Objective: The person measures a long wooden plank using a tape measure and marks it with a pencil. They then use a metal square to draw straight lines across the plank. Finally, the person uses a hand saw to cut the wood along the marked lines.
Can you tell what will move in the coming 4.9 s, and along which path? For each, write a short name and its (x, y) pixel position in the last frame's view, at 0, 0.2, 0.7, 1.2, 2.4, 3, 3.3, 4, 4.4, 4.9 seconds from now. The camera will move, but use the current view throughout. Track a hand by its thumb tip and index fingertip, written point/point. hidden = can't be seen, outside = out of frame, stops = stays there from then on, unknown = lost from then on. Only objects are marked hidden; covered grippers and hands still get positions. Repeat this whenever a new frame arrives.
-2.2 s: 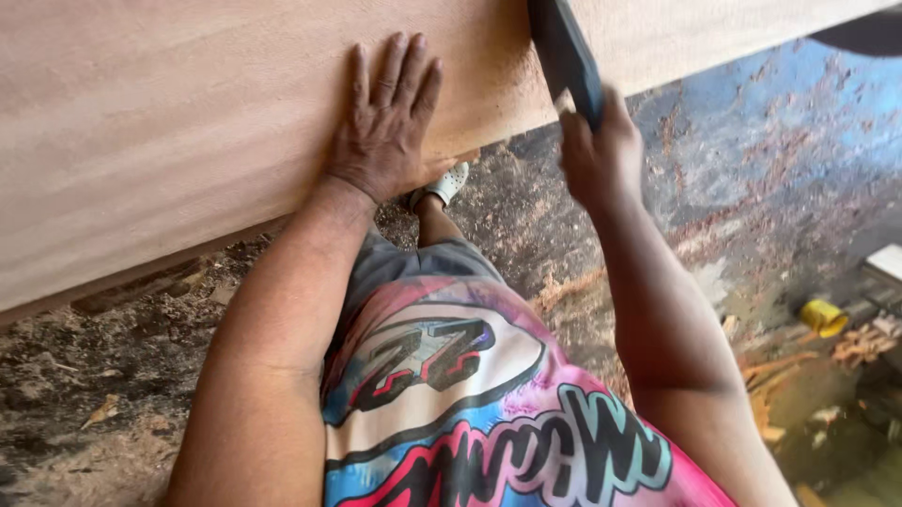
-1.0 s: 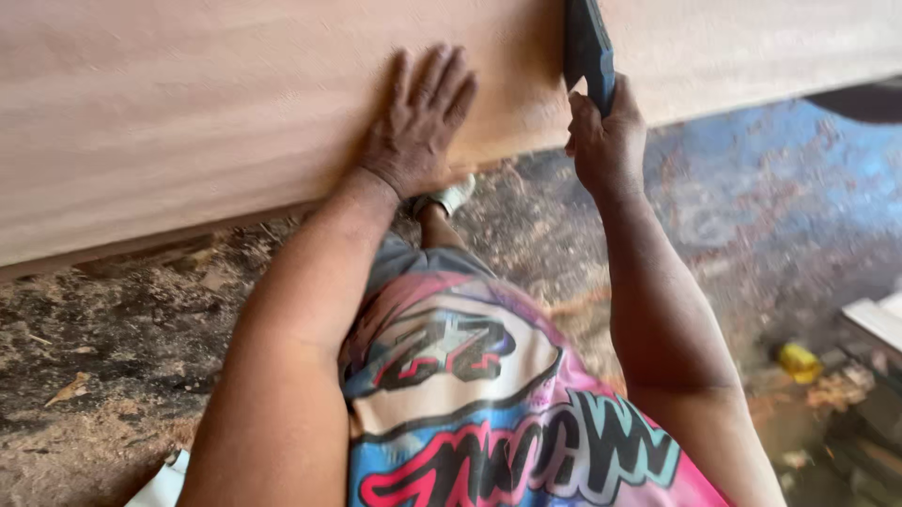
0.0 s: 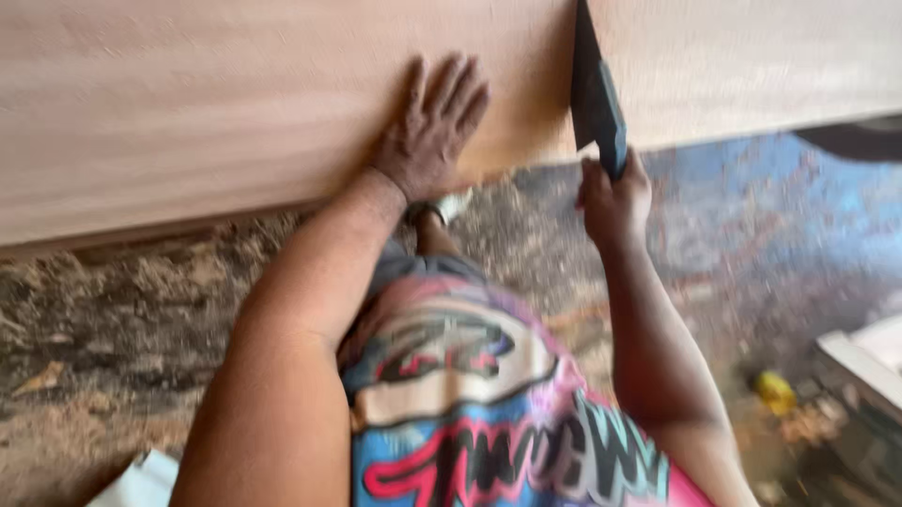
hand saw with blue handle: (593, 92) (588, 177) (588, 105) (588, 82) (589, 151) (585, 179) (588, 123) (594, 121) (588, 123) (590, 174)
left hand: (496, 200)/(491, 96) (490, 188)/(480, 85) (481, 195)/(483, 97) (490, 182)/(483, 80) (484, 195)/(472, 85) (484, 187)/(457, 78) (482, 185)/(458, 82) (496, 195)/(456, 81) (499, 197)/(464, 86) (478, 169)/(461, 82)
right hand: (589, 160)/(593, 161) (604, 266)/(624, 238) (597, 184)/(602, 187) (579, 144)/(584, 147) (595, 218)/(598, 219) (597, 269)/(601, 257) (592, 210)/(598, 197) (591, 198)/(592, 191) (592, 208)/(594, 198) (600, 255)/(609, 235)

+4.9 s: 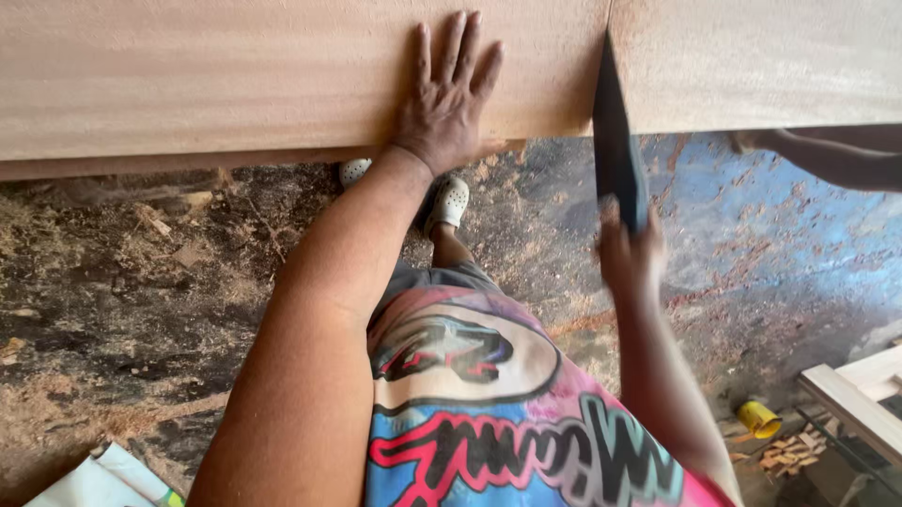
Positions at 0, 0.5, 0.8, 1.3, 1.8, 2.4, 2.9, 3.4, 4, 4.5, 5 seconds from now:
hand saw with blue handle: (615, 138) (622, 188) (621, 132) (623, 82) (616, 73) (612, 94) (624, 94) (617, 93) (616, 99) (614, 121) (613, 152)
left hand: (500, 122)/(495, 18) (502, 133)/(498, 19) (525, 153)/(499, 35) (509, 144)/(496, 32) (507, 143)/(494, 27) (516, 161)/(494, 48) (527, 144)/(501, 26) (523, 143)/(505, 26) (514, 146)/(494, 28) (514, 152)/(501, 35) (511, 149)/(503, 35)
right hand: (619, 223)/(628, 205) (629, 290)/(635, 265) (628, 217)/(628, 215) (616, 158)/(615, 156) (606, 128)/(605, 132) (616, 164)/(612, 155) (614, 158)/(613, 153) (604, 146)/(605, 143) (607, 165)/(603, 163) (605, 185)/(606, 178) (614, 230)/(612, 229)

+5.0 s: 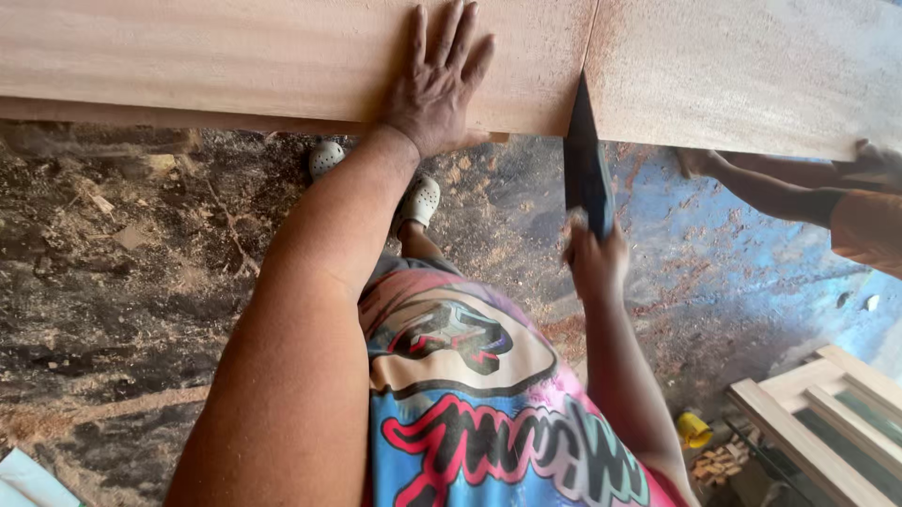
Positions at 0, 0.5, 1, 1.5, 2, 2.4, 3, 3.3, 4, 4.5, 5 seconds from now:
hand saw with blue handle: (585, 158) (586, 196) (540, 250) (507, 253) (274, 260) (89, 256) outside outside hidden hidden hidden
left hand: (491, 147)/(490, 37) (498, 143)/(490, 28) (479, 146)/(481, 25) (289, 316)/(259, 292) (190, 393)/(190, 368) (64, 445)/(83, 415) outside outside outside outside unknown
right hand: (583, 231)/(581, 230) (590, 275)/(588, 275) (535, 303)/(537, 304) (501, 273)/(501, 260) (281, 291)/(297, 269) (110, 288)/(127, 261) outside outside outside unknown

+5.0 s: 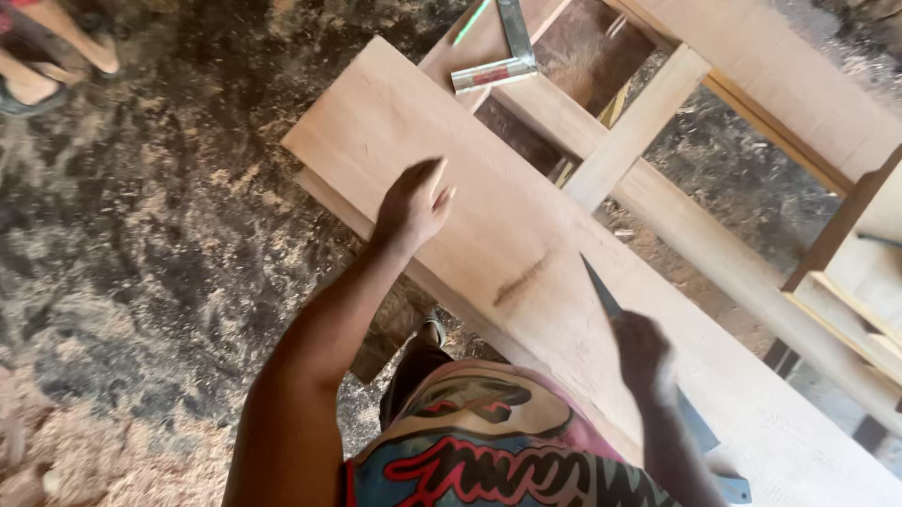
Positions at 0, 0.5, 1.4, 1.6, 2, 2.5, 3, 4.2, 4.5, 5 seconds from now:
metal try square: (513, 51) (513, 51) (520, 25) (523, 17) (443, 102) (465, 235) (474, 234) (490, 246) stops
green pencil: (471, 21) (482, 6) (640, 173) (642, 215) (606, 206) (537, 194) (556, 209) (540, 210) (537, 211) (501, 217)
left hand: (449, 187)/(440, 158) (464, 38)/(462, 17) (499, 80)/(510, 52) (507, 69)/(519, 38) (416, 161)/(424, 160) (452, 303)/(450, 302) (458, 298)/(462, 304) (471, 313)/(477, 317) stops
right hand: (615, 323)/(621, 314) (576, 293)/(583, 284) (677, 184)/(647, 179) (691, 225)/(657, 215) (657, 204)/(622, 211) (580, 189)/(559, 198) (595, 206)/(575, 215) (564, 216)/(557, 220) (561, 218)/(555, 221) (515, 233)/(513, 232)

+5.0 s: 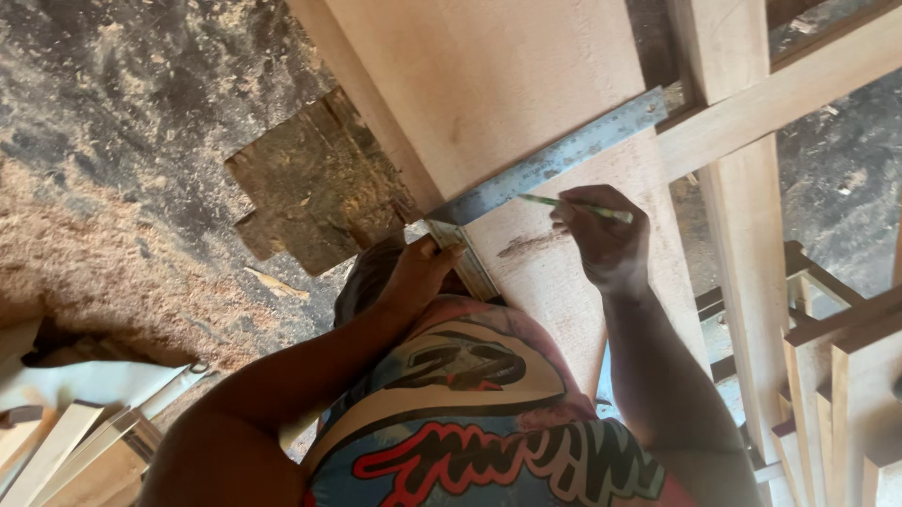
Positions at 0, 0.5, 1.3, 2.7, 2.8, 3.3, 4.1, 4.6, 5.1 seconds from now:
metal try square: (514, 177) (571, 149) (534, 167) (534, 163) (540, 163) (546, 168) (547, 163) (548, 161) (585, 145)
green pencil: (575, 207) (499, 175) (738, 80) (538, 253) (539, 255) (549, 264) (544, 261) (574, 210) (509, 168)
left hand: (458, 247)/(461, 251) (470, 240)/(471, 247) (469, 239)/(472, 246) (471, 281)/(508, 257) (473, 276)/(512, 250) (488, 285)/(533, 266) (489, 283)/(532, 264) (490, 273)/(531, 266) (491, 283)/(530, 262)
right hand: (567, 202)/(566, 200) (489, 178)/(484, 180) (724, 75)/(714, 77) (482, 285)/(506, 262) (483, 287)/(506, 265) (491, 285)/(515, 274) (485, 288)/(514, 269) (571, 221)/(562, 200) (499, 158)/(493, 169)

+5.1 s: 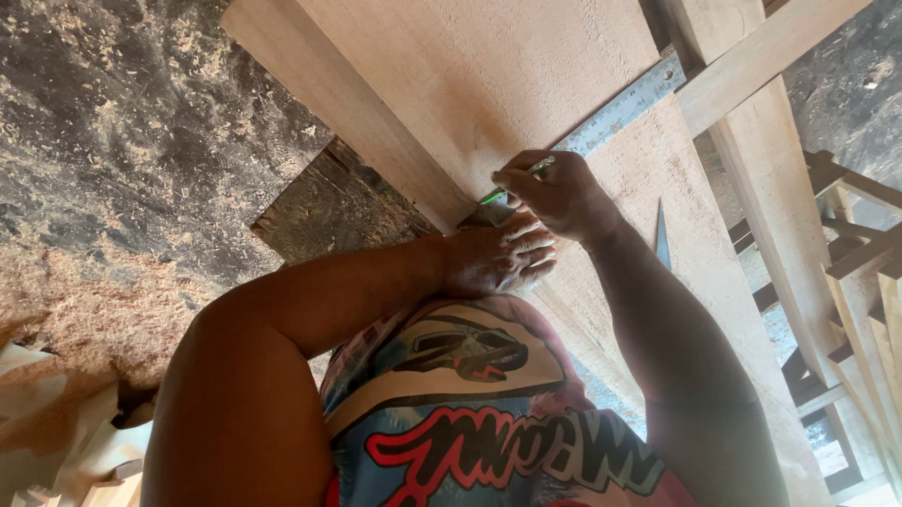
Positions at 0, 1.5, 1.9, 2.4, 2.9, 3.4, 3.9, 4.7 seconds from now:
long wide wooden plank: (585, 303) (585, 303) (585, 303) (585, 303) (585, 303) (585, 303) (560, 194) (522, 216)
metal try square: (585, 137) (549, 142) (526, 41) outside outside outside outside (360, 83)
green pencil: (516, 182) (559, 263) (525, 160) (437, 113) outside outside outside hidden
left hand: (521, 289)/(553, 260) (517, 276)/(553, 265) (424, 167)/(383, 123) (360, 92)/(316, 66) (385, 104)/(337, 80) (413, 88)/(340, 66) (385, 128)/(315, 111) (344, 169)/(327, 159)
right hand: (504, 175)/(500, 184) (547, 271)/(548, 243) (489, 172)/(485, 139) (420, 131)/(413, 105) (534, 9)/outside outside (552, 7)/outside (497, 58)/(542, 13)

